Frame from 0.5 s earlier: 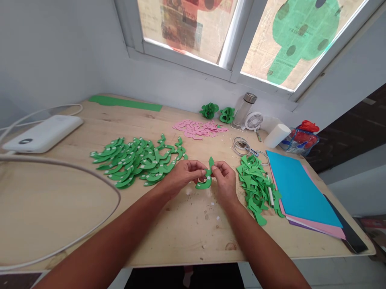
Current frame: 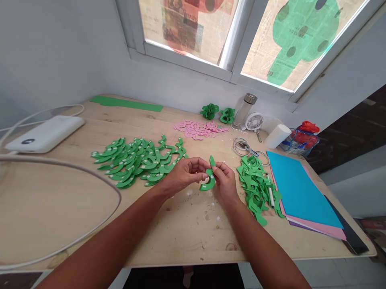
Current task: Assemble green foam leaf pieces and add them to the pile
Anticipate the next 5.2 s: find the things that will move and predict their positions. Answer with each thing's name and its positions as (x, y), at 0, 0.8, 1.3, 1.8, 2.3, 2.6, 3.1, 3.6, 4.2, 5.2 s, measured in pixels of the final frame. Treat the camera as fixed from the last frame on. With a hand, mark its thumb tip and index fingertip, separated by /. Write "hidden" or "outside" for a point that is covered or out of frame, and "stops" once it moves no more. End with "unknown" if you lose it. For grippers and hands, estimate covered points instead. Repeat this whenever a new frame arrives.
green foam leaf piece: (210, 175) (209, 172) (204, 167) (203, 166) (205, 166) (205, 168) (205, 168) (205, 167) (203, 168) (200, 168)
left hand: (210, 177)/(210, 170) (209, 170)/(208, 168) (204, 164)/(202, 166) (206, 166)/(204, 168) (208, 168)/(206, 170) (208, 169)/(208, 172) (207, 169)/(206, 172) (208, 171)/(207, 173) (205, 168)/(203, 170) (204, 168)/(201, 173)
right hand: (213, 168)/(210, 169) (210, 169)/(208, 170) (206, 170)/(205, 171) (211, 170)/(210, 169) (206, 171)/(206, 175) (207, 171)/(207, 177) (207, 172)/(206, 176) (207, 173)/(206, 176) (209, 173)/(205, 173) (205, 174)/(202, 174)

